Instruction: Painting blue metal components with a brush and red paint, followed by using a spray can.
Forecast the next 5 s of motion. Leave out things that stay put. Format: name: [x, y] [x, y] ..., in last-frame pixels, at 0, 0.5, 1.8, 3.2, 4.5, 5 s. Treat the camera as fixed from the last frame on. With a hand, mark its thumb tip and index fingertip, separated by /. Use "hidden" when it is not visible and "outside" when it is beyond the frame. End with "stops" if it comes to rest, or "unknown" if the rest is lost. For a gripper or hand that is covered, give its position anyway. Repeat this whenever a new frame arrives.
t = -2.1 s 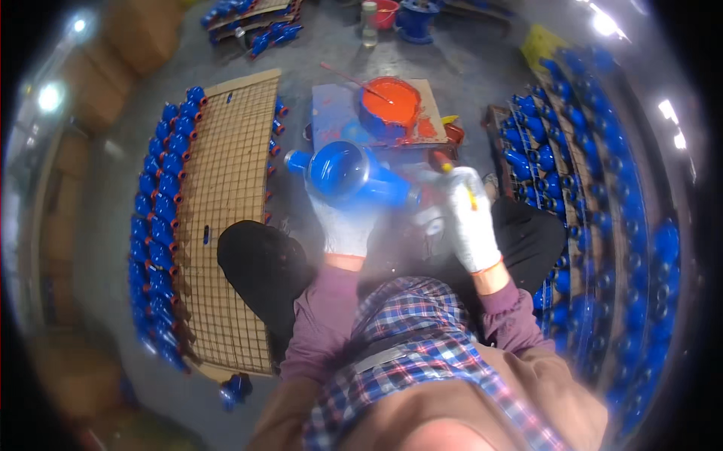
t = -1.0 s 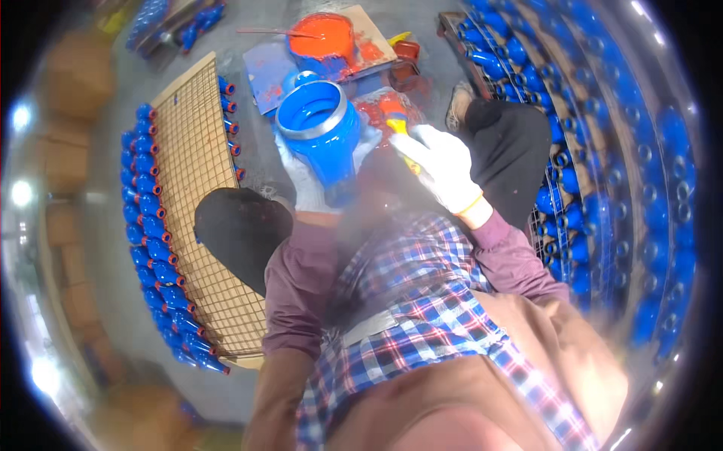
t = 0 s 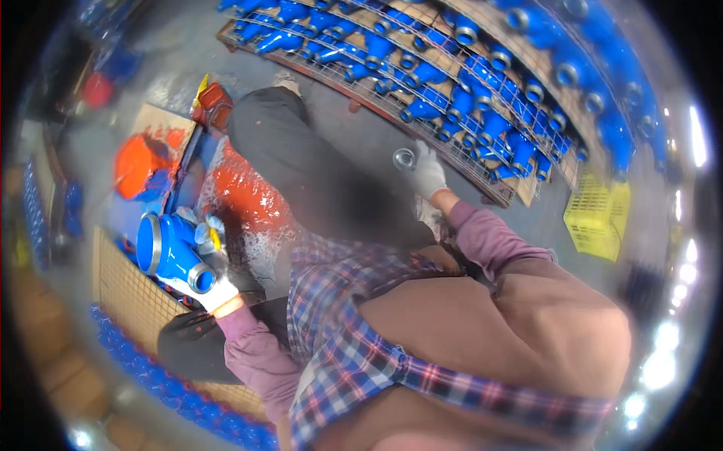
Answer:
blue metal valve housing: [173, 248] [192, 237] [205, 244] [185, 258] [121, 291] [121, 298]
yellow-handled paintbrush: [215, 238] hidden hidden hidden [185, 118] [177, 112]
spray can: [404, 159] [381, 131] [153, 326] [413, 157] hidden hidden
left hand: [165, 250]/[166, 218] [162, 259]/[179, 218] [166, 261]/[177, 221] [172, 227]/[174, 210] [110, 318]/[102, 290] [110, 329]/[103, 287]
right hand: [405, 168]/[417, 141] [374, 138]/[388, 108] [242, 233]/[169, 223] [243, 252]/[211, 246] [178, 113]/[181, 119] [171, 111]/[177, 119]

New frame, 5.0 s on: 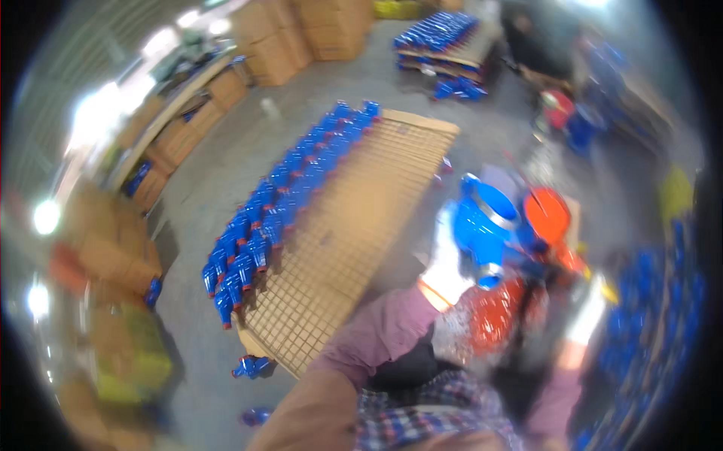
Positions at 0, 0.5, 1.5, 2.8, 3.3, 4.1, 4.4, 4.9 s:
blue metal valve housing: [482, 229] [465, 232] [490, 240] [512, 317] [515, 316] [514, 315] [515, 302] [509, 302]
yellow-handled paintbrush: [595, 280] [586, 252] [583, 247] [588, 266] [602, 297] [591, 315] [568, 339] [551, 334]
left hand: [447, 198]/[490, 204] [429, 201]/[469, 206] [468, 228]/[477, 223] [481, 329]/[503, 342] [497, 323]/[518, 332] [499, 319]/[529, 312] [518, 328]/[527, 288] [499, 268]/[522, 278]
right hand: [597, 275]/[589, 278] [589, 249]/[590, 246] [581, 244]/[582, 243] [594, 261]/[584, 263] [589, 304]/[596, 290] [579, 313]/[589, 303] [556, 343]/[569, 328] [545, 355]/[551, 341]

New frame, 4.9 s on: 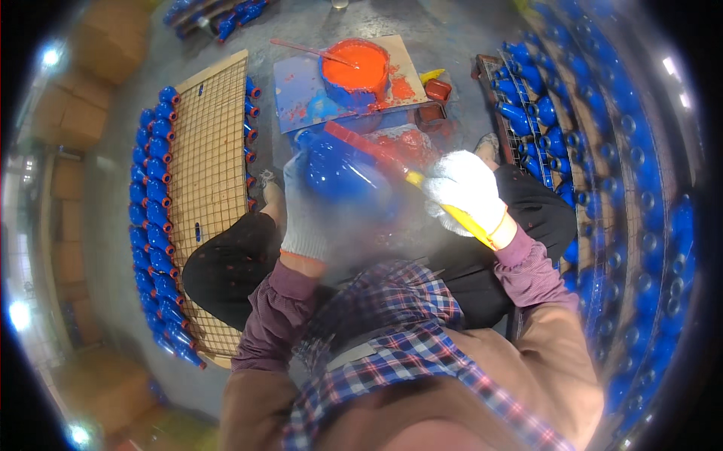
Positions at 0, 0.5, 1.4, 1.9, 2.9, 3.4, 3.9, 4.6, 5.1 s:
blue metal valve housing: [342, 178] [338, 163] [342, 194] [337, 195] [367, 151] [320, 134] [339, 146] [315, 161] [345, 176]
yellow-handled paintbrush: [416, 180] [442, 53] [417, 111] [416, 126] [495, 151] [468, 135] [404, 131] [489, 131] [513, 146]
left hand: [302, 154]/[340, 145] [346, 172]/[343, 152] [348, 194]/[349, 174] [321, 187]/[352, 178] [390, 212]/[363, 124] [354, 184]/[297, 105] [376, 182]/[327, 122] [341, 189]/[300, 145] [364, 207]/[350, 160]
right hand: [429, 206]/[418, 189] [438, 64]/[434, 47] [409, 122]/[407, 105] [422, 135]/[421, 115] [493, 157]/[498, 144] [463, 144]/[457, 98] [420, 136]/[364, 104] [483, 148]/[497, 126] [497, 161]/[518, 132]

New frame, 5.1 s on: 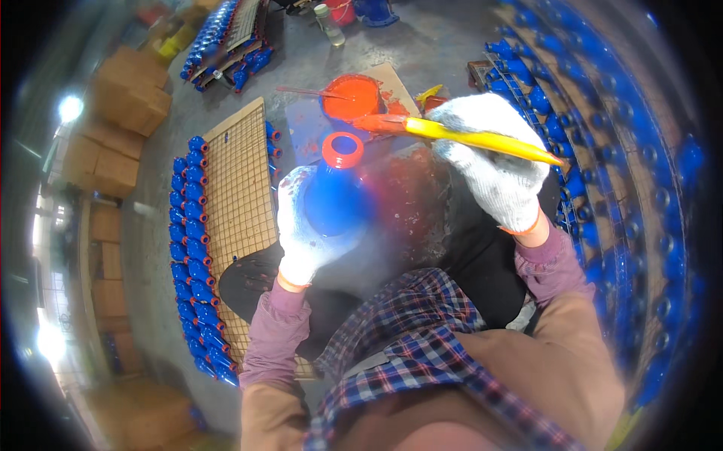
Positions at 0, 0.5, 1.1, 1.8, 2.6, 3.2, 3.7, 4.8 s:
blue metal valve housing: [336, 192] [330, 192] [322, 192] [316, 168] [293, 182] [336, 204] [357, 199] [357, 215]
yellow-handled paintbrush: [446, 132] [464, 138] [442, 152] [433, 149] [447, 134] [483, 133] [422, 114] [430, 167]
left hand: [358, 216]/[335, 177] [304, 187]/[315, 172] [289, 181]/[318, 163] [293, 174]/[300, 156] [255, 180]/[291, 151] [318, 201]/[327, 179] [359, 221]/[356, 172] [362, 207]/[364, 183]
right hand: [439, 149]/[444, 118] [457, 152]/[465, 125] [440, 166]/[442, 148] [437, 154]/[434, 139] [454, 144]/[454, 131] [503, 125]/[489, 124] [419, 99]/[427, 100] [432, 174]/[429, 157]

